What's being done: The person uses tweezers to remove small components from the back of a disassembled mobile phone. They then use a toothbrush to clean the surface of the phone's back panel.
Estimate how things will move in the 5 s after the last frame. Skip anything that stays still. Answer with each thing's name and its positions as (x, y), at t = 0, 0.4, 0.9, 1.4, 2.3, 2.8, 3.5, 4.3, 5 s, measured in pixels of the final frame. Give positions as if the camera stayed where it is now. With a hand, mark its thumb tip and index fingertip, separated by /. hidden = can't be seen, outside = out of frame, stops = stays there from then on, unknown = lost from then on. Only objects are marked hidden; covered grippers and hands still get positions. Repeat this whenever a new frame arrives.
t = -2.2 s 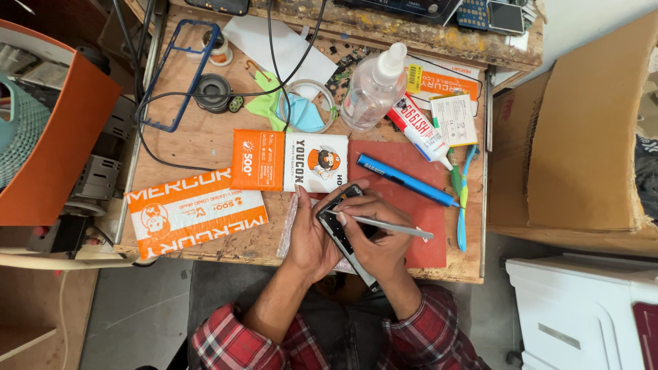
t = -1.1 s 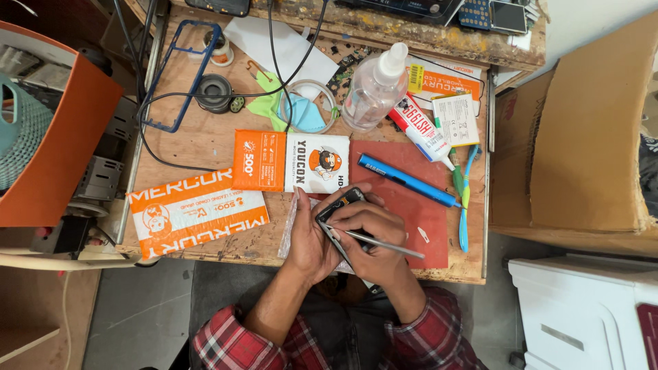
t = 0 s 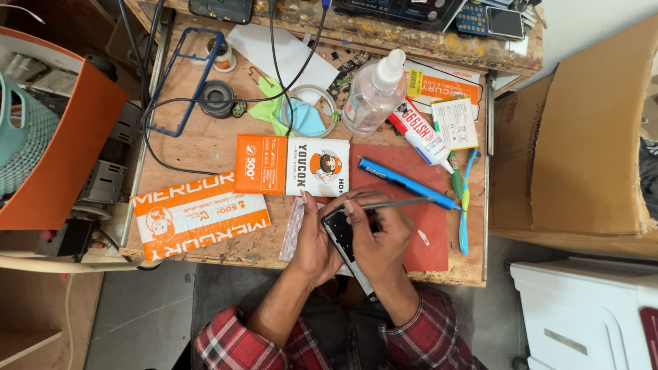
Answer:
metal tweezers: (385, 205) (373, 208) (402, 214) (386, 213) (414, 211) (393, 227) (403, 226) (411, 221) (406, 225)
right hand: (347, 202)/(351, 203) (340, 207)/(344, 207) (361, 205)/(363, 210) (348, 209)/(351, 210) (375, 200)/(377, 202) (354, 214)/(359, 212) (362, 210)/(364, 208) (371, 203)/(370, 203) (367, 210)/(369, 207)

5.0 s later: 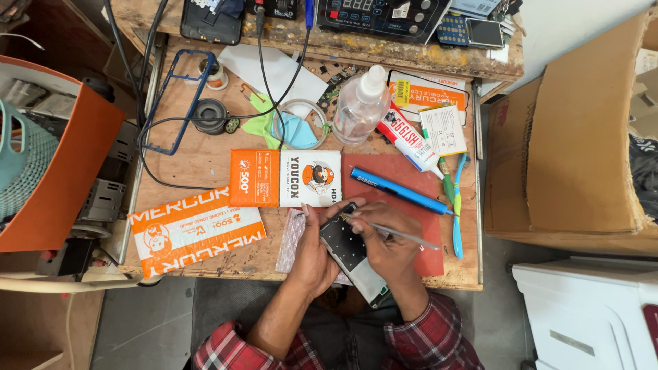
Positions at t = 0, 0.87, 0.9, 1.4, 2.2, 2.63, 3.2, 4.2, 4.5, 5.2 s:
metal tweezers: (395, 232) (396, 206) (396, 211) (407, 208) (397, 213) (395, 217) (400, 215) (393, 221) (389, 231) (384, 230)
left hand: (303, 203)/(359, 199) (362, 243)/(364, 198) (363, 242)/(366, 196) (360, 243)/(361, 200) (362, 241)/(364, 197) (363, 241)/(364, 197) (360, 242)/(363, 200) (363, 239)/(364, 197) (361, 245)/(366, 199) (354, 250)/(365, 197)
right hand: (356, 219)/(358, 216) (369, 203)/(366, 205) (367, 206)/(363, 208) (373, 202)/(371, 205) (371, 203)/(368, 205) (361, 213)/(362, 212) (364, 208)/(363, 208) (357, 214)/(356, 214) (349, 224)/(352, 223) (349, 223)/(349, 223)

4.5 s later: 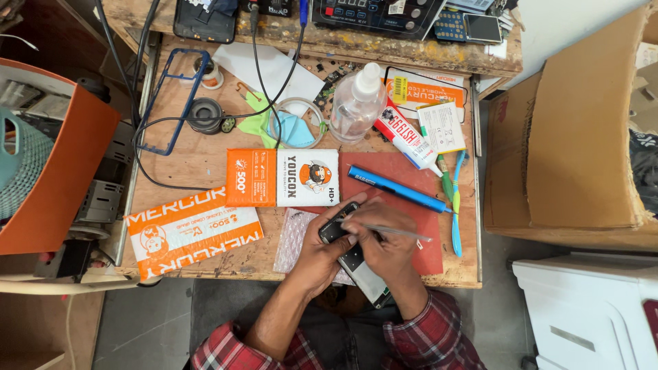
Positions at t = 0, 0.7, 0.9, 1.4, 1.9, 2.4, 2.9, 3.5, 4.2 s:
metal tweezers: (387, 229) (382, 229) (379, 240) (375, 240) (377, 227) (374, 229) stops
right hand: (347, 222)/(349, 221) (346, 221)/(347, 222) (338, 231)/(344, 229) (333, 238)/(339, 234) (339, 228)/(341, 227) (336, 230)/(338, 229) stops

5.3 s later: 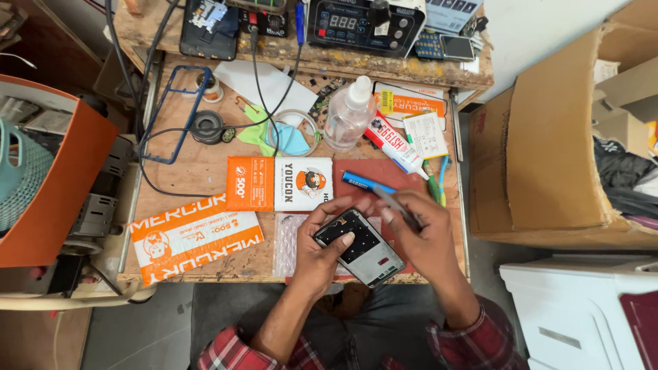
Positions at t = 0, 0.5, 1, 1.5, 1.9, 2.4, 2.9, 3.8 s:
disassembled phone frame: (359, 248) (373, 243) (389, 227) (360, 249) (361, 261) (358, 264) (353, 272) (337, 296)
metal tweezers: (397, 208) (415, 230) (449, 215) (414, 235) (408, 239) (406, 248) (427, 251) (403, 245)
left hand: (357, 235)/(351, 199) (342, 216)/(336, 208) (334, 219)/(336, 234) (331, 222)/(322, 205) (288, 212)/(288, 213) (309, 222)/(314, 215) (353, 257)/(356, 253) (344, 269)/(338, 267)
right hand: (387, 212)/(383, 205) (390, 239)/(393, 233) (410, 227)/(414, 220) (380, 247)/(383, 243) (377, 254)/(379, 251) (375, 259)/(378, 256) (427, 229)/(415, 242) (370, 242)/(369, 235)

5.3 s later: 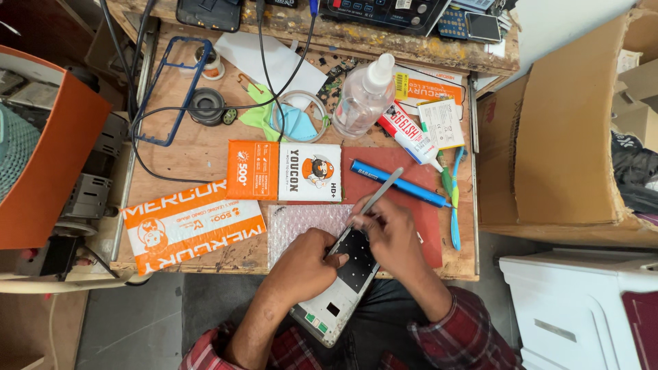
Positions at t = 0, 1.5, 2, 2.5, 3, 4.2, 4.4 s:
metal tweezers: (374, 199) (381, 209) (378, 218) (377, 216) (377, 204) (389, 208) (387, 206)

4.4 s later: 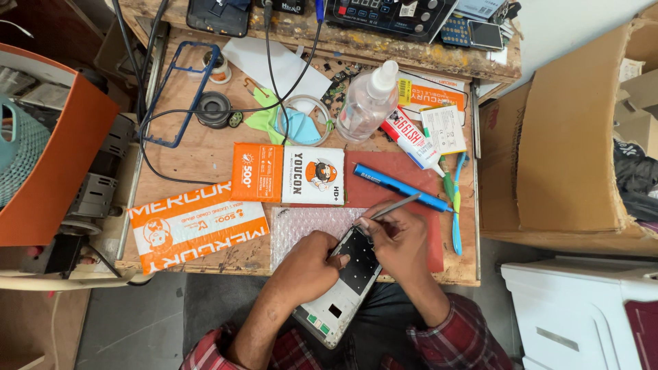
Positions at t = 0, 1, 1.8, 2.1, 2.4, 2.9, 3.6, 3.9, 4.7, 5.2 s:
metal tweezers: (389, 210) (389, 207) (386, 209) (385, 203) (406, 194) (381, 201) stops
blue and green toothbrush: (456, 202) (456, 202) (456, 202) (456, 202) (456, 202) (456, 202) (394, 254) (394, 253) (397, 247) (421, 198)
right hand: (366, 219)/(366, 218) (371, 221)/(373, 221) (371, 218)/(372, 216) (367, 215)/(369, 213) (400, 208)/(396, 189) (462, 191)/(469, 192) (408, 252)/(380, 229) (406, 260)/(381, 237) (400, 248)/(379, 230) (423, 208)/(419, 185)

